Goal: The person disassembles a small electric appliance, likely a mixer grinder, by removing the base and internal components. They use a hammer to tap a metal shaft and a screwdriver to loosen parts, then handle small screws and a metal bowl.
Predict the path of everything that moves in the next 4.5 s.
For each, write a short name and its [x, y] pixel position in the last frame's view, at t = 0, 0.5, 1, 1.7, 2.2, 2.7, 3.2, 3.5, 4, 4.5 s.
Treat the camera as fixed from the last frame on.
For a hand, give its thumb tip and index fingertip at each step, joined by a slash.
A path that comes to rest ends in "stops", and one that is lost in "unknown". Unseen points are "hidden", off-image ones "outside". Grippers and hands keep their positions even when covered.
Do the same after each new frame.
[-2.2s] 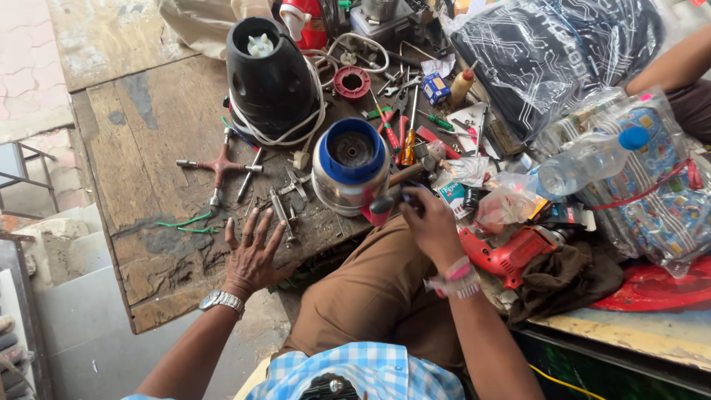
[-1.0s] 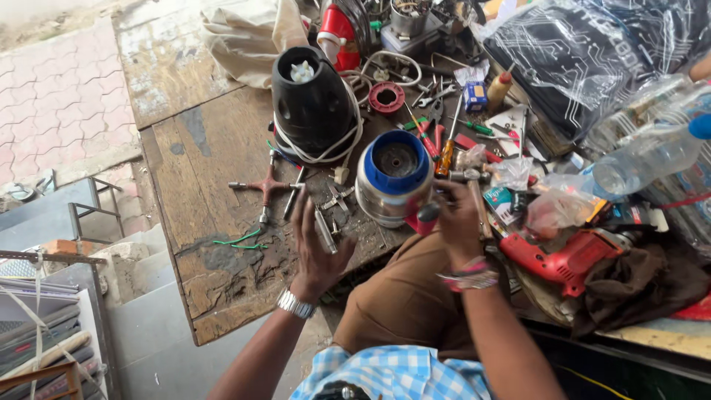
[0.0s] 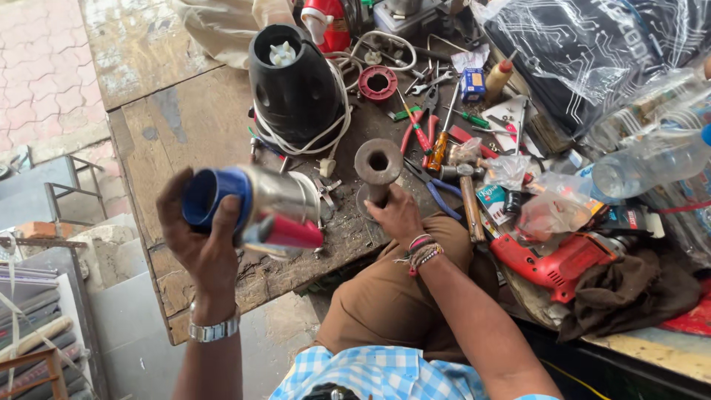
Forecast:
steel mixer jar with blue base and pink handle: [256, 207] [352, 243] [390, 207] [383, 199] stops
rusty flanged metal pipe stand: [378, 183] [383, 96] stops
left hand: [231, 199]/[190, 173] [310, 219]/[334, 220] [339, 184]/[372, 183] [405, 207]/[380, 186] [332, 246]/[304, 215] [332, 258]/[304, 223] [330, 255]/[302, 220] [329, 254]/[301, 218] [332, 256]/[302, 220] [332, 259]/[304, 226]
right hand: [365, 202]/[380, 191] [373, 135]/[381, 112] [440, 190]/[419, 183] [441, 179]/[436, 173] [435, 179]/[432, 174] [429, 177]/[426, 173] [426, 179]/[424, 175] [425, 179]/[423, 175] [452, 162]/[436, 153] [428, 88]/[433, 81]

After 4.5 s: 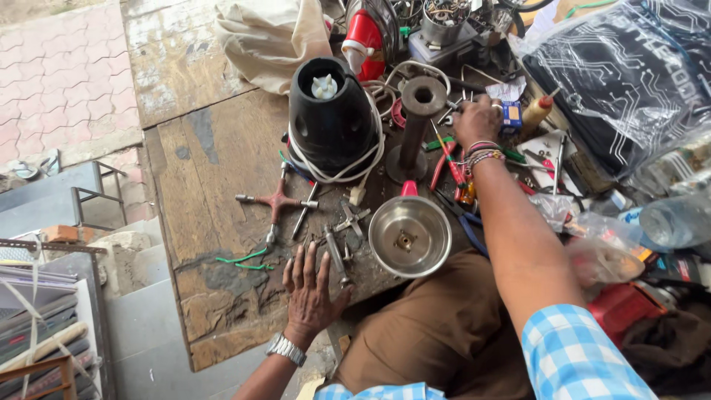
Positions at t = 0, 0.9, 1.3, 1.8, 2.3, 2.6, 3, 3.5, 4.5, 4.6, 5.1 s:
steel mixer jar with blue base and pink handle: [409, 236] [409, 236] [411, 232] [422, 235] [430, 234] [424, 228] [457, 223] [453, 256] [408, 273] stops
steel T-handle socket wrench: hidden [481, 131] [518, 266] [463, 294] [452, 285] [452, 278] [486, 281] [496, 280] [445, 299] [439, 297] [445, 302]
left hand: [349, 288]/[324, 253] [346, 283]/[323, 255] [379, 248]/[389, 252] [401, 260]/[386, 222] [406, 265]/[378, 221] [403, 267]/[376, 224] [393, 267]/[382, 218] [374, 266]/[390, 251] [381, 188]/[393, 221] [390, 202]/[392, 211] [382, 186]/[407, 210]
right hand: [455, 116]/[460, 109] [508, 122]/[529, 116] [555, 282]/[556, 272] [482, 332]/[485, 310] [465, 317]/[465, 293] [454, 292]/[456, 272] [491, 300]/[490, 272] [505, 285]/[493, 264] [473, 324]/[449, 309] [465, 325]/[448, 306] [459, 328]/[453, 306]

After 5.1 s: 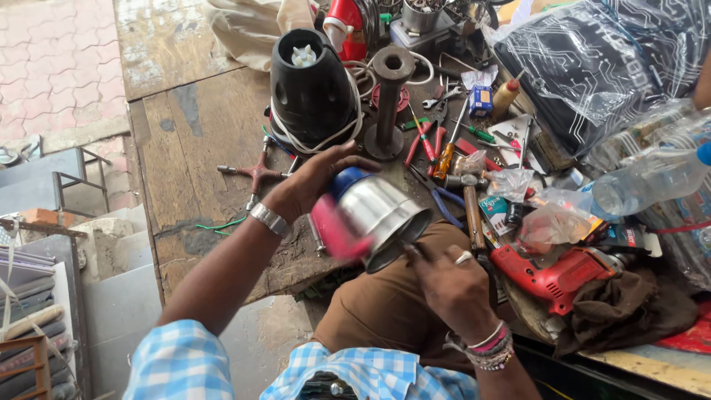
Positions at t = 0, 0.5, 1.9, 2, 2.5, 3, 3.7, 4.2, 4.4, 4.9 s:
steel mixer jar with blue base and pink handle: [378, 217] [392, 221] [379, 218] [385, 221] [379, 222] [375, 220] [382, 214] [384, 217] [388, 215] [390, 225]
steel T-handle socket wrench: [409, 247] hidden hidden [425, 253] hidden hidden hidden hidden hidden hidden
left hand: [353, 142]/[377, 170] [343, 173]/[389, 148] [352, 144]/[379, 167] [351, 163]/[379, 164] [363, 152]/[379, 175] [362, 147]/[373, 179] [374, 155]/[374, 171] [373, 155]/[380, 173] [371, 160]/[379, 166] [378, 167]/[382, 177]
right hand: [422, 270]/[416, 249] [417, 265]/[414, 248] [415, 263]/[412, 243] [424, 255]/[432, 233] [413, 266]/[410, 247] [412, 263]/[409, 244] [411, 263]/[413, 244] [413, 262]/[418, 244] [408, 251]/[417, 235] [409, 265]/[415, 246]

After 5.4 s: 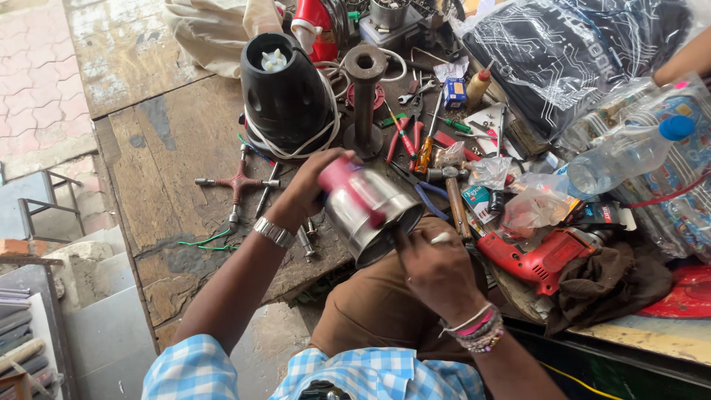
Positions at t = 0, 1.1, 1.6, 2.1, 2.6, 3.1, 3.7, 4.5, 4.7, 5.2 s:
steel mixer jar with blue base and pink handle: [371, 212] [376, 197] [385, 193] [371, 207] [367, 211] [374, 217] [377, 203] [373, 188] [367, 183] [370, 191]
steel T-handle socket wrench: hidden [397, 220] [401, 207] [391, 231] [391, 267] [394, 272] [404, 245] [418, 207] [406, 202] [404, 209]
left hand: [342, 152]/[355, 162] [343, 150]/[357, 153] [351, 149]/[367, 152] [351, 159]/[359, 163] [336, 165]/[348, 159] [354, 164]/[362, 160] [347, 147]/[361, 155] [329, 144]/[340, 141] [321, 141]/[332, 140] [332, 147]/[344, 149]
right hand: [394, 253]/[405, 235] [408, 230]/[389, 209] [420, 234]/[412, 204] [407, 246]/[386, 226] [369, 258]/[368, 235] [364, 265]/[363, 252] [386, 238]/[396, 222] [414, 204]/[415, 188] [424, 209]/[440, 171] [412, 184]/[405, 183]

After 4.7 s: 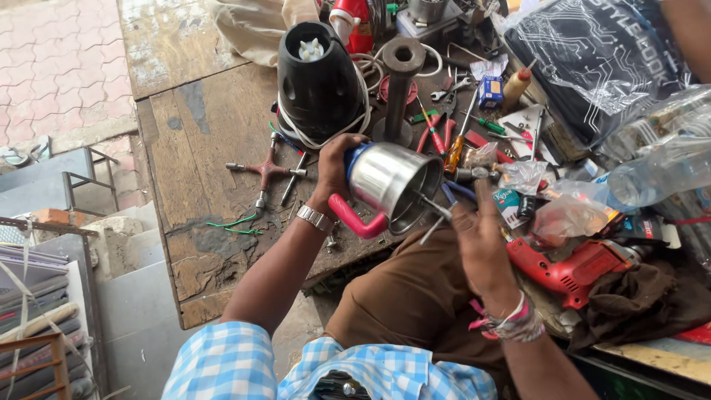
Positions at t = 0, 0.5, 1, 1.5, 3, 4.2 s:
steel T-handle socket wrench: [434, 207] [430, 214] [409, 195] [411, 187] [422, 204] [427, 218]
left hand: [352, 139]/[362, 139] [362, 146]/[373, 149] [356, 141]/[366, 148] stops
right hand: [453, 215]/[471, 179] [441, 189]/[433, 188] [440, 202]/[431, 177] [428, 235]/[452, 159] [420, 233]/[428, 203] [430, 240]/[442, 200]

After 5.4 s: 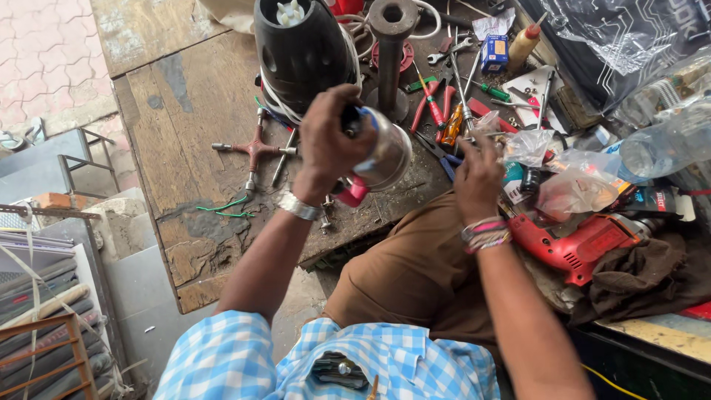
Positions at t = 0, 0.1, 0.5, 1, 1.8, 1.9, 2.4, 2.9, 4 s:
steel mixer jar with blue base and pink handle: [375, 147] [387, 152] [400, 153] [386, 152] [386, 152] [386, 152] [386, 152] [386, 152] [250, 196]
small metal bolt: hidden hidden hidden hidden [338, 182] [346, 177] [365, 180] [382, 211] [404, 196]
left hand: [363, 117]/[355, 94] [383, 124]/[377, 103] [419, 147]/[416, 116] [308, 193]/[302, 189] [330, 190]/[335, 181] [333, 187]/[339, 176] [354, 186]/[362, 176] [379, 225]/[374, 198] [255, 195]/[205, 151]
right hand: [465, 161]/[460, 139] [460, 175]/[455, 151] [448, 179]/[445, 156] [392, 227]/[383, 214] [394, 227]/[387, 215] [393, 228]/[386, 216] [393, 227]/[385, 217] [389, 216]/[387, 203] [407, 200]/[409, 193]

